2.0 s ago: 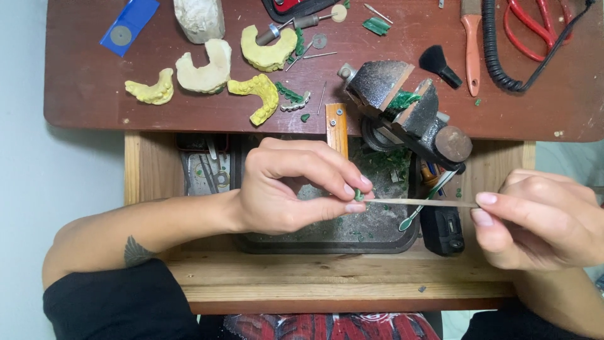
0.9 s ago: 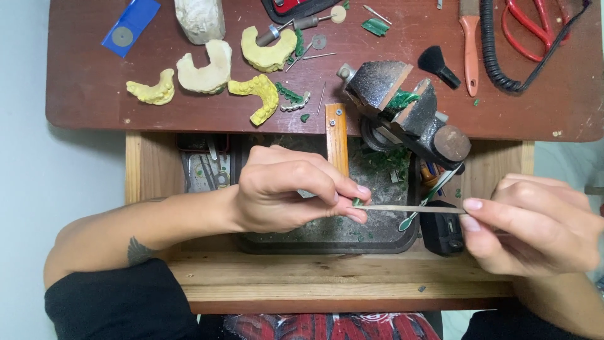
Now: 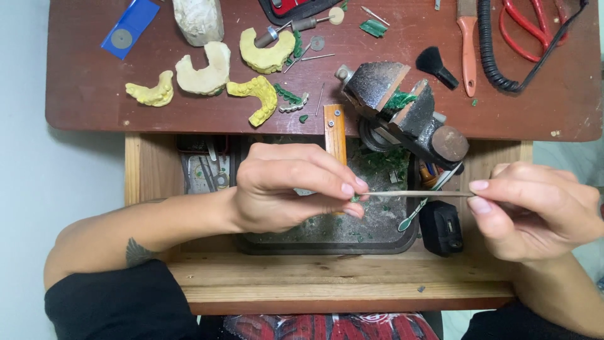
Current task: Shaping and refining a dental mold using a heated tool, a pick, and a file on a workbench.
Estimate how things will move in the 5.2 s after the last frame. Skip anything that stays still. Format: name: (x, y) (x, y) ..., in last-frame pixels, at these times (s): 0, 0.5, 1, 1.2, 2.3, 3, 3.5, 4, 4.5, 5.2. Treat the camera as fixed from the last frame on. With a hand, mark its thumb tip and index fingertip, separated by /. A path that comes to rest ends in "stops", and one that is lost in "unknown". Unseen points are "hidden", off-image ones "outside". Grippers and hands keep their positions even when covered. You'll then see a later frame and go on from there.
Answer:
thin metal needle file: (421, 194) (418, 197) (411, 202) (412, 204) (411, 197) (424, 193) (409, 196) (402, 196) (404, 196) (407, 198)
small green wax piece: (355, 198) (351, 192) (350, 189) (350, 190) (351, 192) (348, 180) (353, 188) stops
left hand: (357, 217)/(351, 193) (355, 202)/(346, 192) (356, 195)/(344, 189) (356, 193)/(344, 190) (360, 201)/(344, 189) (354, 195)/(338, 186) (358, 199)/(335, 190) (360, 202)/(331, 194) stops
right hand: (475, 191)/(483, 180) (476, 210)/(484, 194) (462, 221)/(474, 207) (461, 222)/(473, 207) (458, 215)/(474, 200) (478, 206)/(489, 190) (465, 205)/(472, 193) (456, 210)/(466, 197) (456, 216)/(468, 197) (460, 213)/(472, 198)

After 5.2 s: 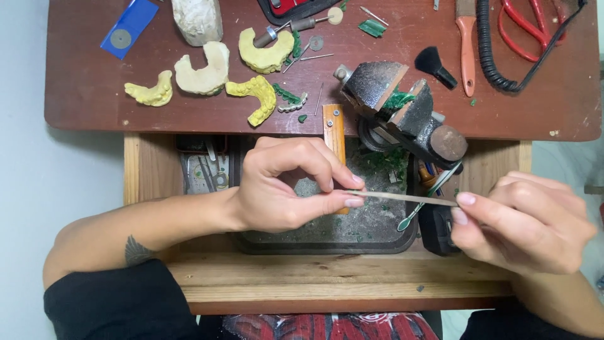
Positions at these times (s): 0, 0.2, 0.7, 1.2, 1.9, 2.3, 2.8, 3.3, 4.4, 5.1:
thin metal needle file: (405, 197) (422, 192) (419, 196) (414, 200) (397, 197) (406, 201) (407, 199) (408, 203) (420, 200) (400, 202)
left hand: (360, 202)/(330, 194) (355, 196)/(343, 179) (356, 201)/(344, 185) (360, 206)/(345, 192) (361, 207)/(346, 194) (360, 208)/(347, 195) (360, 208)/(346, 195) (361, 209)/(346, 195) (358, 217)/(341, 192) (360, 225)/(308, 194)
right hand: (458, 212)/(470, 198) (479, 204)/(490, 190) (476, 205)/(484, 192) (470, 206)/(476, 194) (451, 209)/(460, 195) (458, 211)/(469, 198) (462, 209)/(471, 196) (463, 211)/(472, 199) (474, 214)/(485, 199) (458, 215)/(467, 201)

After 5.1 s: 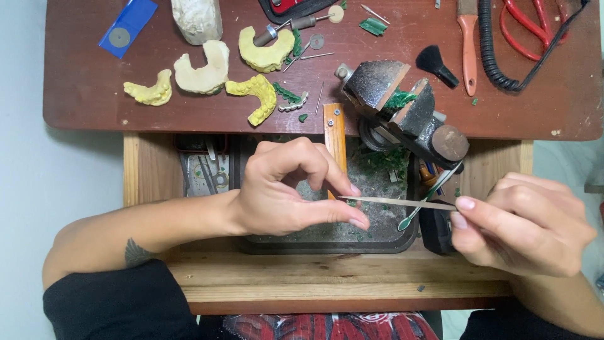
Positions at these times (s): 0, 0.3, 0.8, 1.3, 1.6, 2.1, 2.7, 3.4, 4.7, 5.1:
thin metal needle file: (401, 202) (402, 203) (404, 206) (427, 193) (425, 193) (403, 199) (410, 204) (395, 199) (423, 197) (401, 200)
small green wax piece: (352, 202) (352, 205) (354, 208) (355, 191) (355, 184) (352, 193) stops
left hand: (361, 225)/(308, 194) (361, 229)/(309, 197) (362, 231)/(310, 198) (361, 206)/(349, 190) (358, 199)/(351, 189) (358, 206)/(343, 190) (361, 211)/(344, 197) (362, 212)/(345, 197) (356, 204)/(348, 197) (359, 209)/(346, 157)
right hand: (459, 215)/(468, 201) (461, 215)/(468, 201) (460, 215)/(469, 203) (480, 205)/(491, 192) (481, 204)/(490, 190) (458, 209)/(469, 198) (463, 210)/(469, 199) (449, 208)/(458, 196) (480, 203)/(491, 192) (455, 208)/(465, 195)

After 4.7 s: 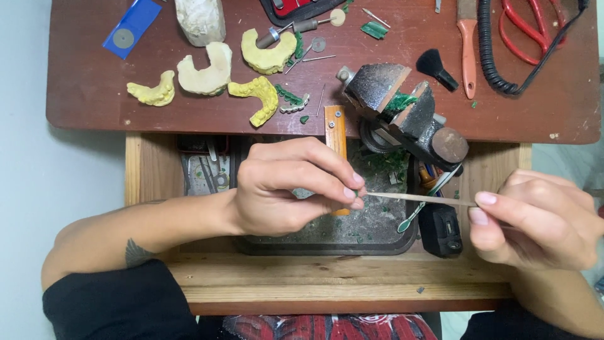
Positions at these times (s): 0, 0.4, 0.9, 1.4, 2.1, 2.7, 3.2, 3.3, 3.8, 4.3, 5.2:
thin metal needle file: (424, 198) (402, 201) (408, 203) (414, 203) (417, 206) (430, 202) (425, 203) (421, 203) (416, 201) (411, 196) (400, 197)
left hand: (358, 204)/(351, 198) (360, 210)/(348, 158) (365, 208)/(352, 155) (359, 198)/(347, 152) (361, 197)/(348, 163) (363, 202)/(353, 180) (360, 209)/(343, 197) (360, 209)/(345, 197) (359, 209)/(342, 199) (356, 208)/(340, 204) (360, 210)/(342, 198)
right hand: (480, 204)/(490, 193) (456, 210)/(465, 197) (462, 209)/(471, 198) (468, 225)/(478, 206) (466, 224)/(477, 210) (484, 225)/(496, 207) (483, 214)/(489, 198) (481, 214)/(489, 198) (478, 213)/(482, 198) (468, 194)/(473, 185) (456, 193)/(462, 185)

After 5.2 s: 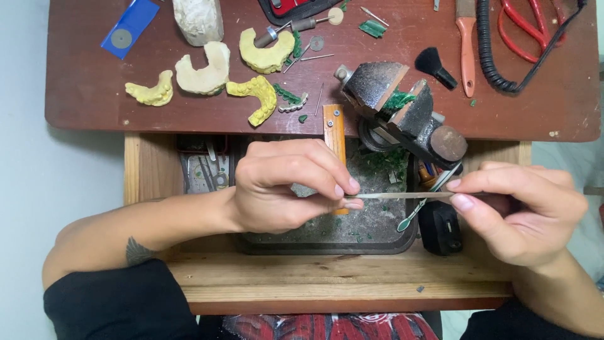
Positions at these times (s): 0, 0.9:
thin metal needle file: (399, 195) (412, 185)

